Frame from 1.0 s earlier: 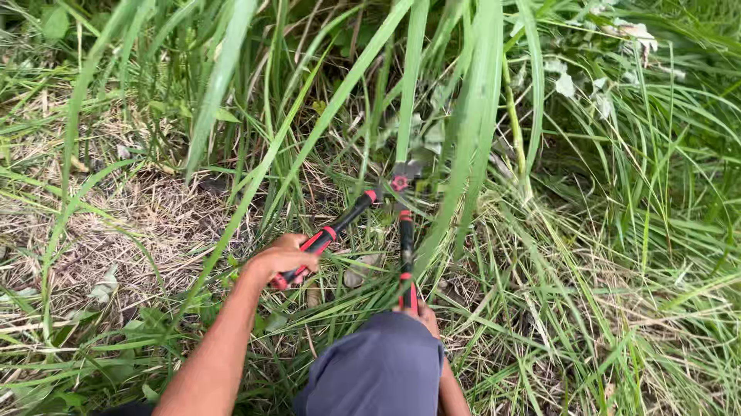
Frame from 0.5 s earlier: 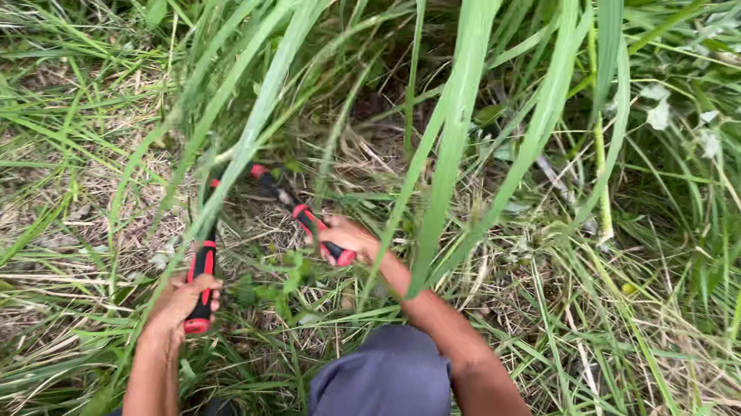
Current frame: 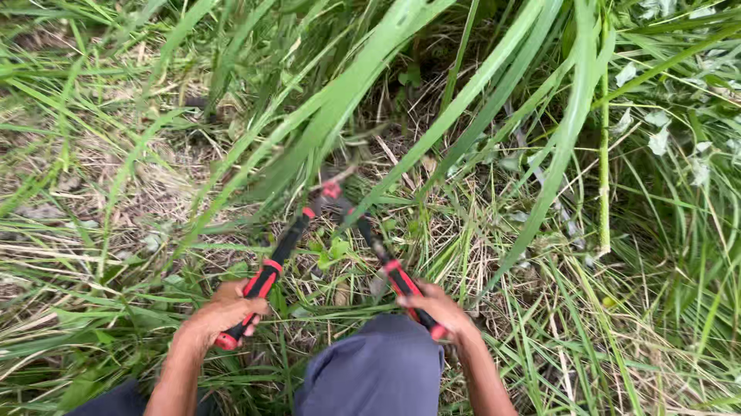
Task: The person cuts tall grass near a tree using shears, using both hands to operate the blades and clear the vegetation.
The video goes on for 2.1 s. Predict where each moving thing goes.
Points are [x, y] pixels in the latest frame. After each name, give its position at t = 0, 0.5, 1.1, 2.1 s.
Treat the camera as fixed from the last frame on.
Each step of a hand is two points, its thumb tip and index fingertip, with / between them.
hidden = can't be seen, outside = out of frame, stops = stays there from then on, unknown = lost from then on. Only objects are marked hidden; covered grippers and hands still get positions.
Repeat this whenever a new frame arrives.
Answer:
red and black hedge shears: [331, 220] [433, 229] [431, 209] [436, 183]
left hand: [267, 305]/[259, 299] [386, 280]/[378, 280] [391, 248]/[384, 248] [396, 208]/[386, 208]
right hand: [400, 303]/[404, 297] [464, 309]/[467, 316] [441, 269]/[441, 277] [471, 244]/[456, 249]

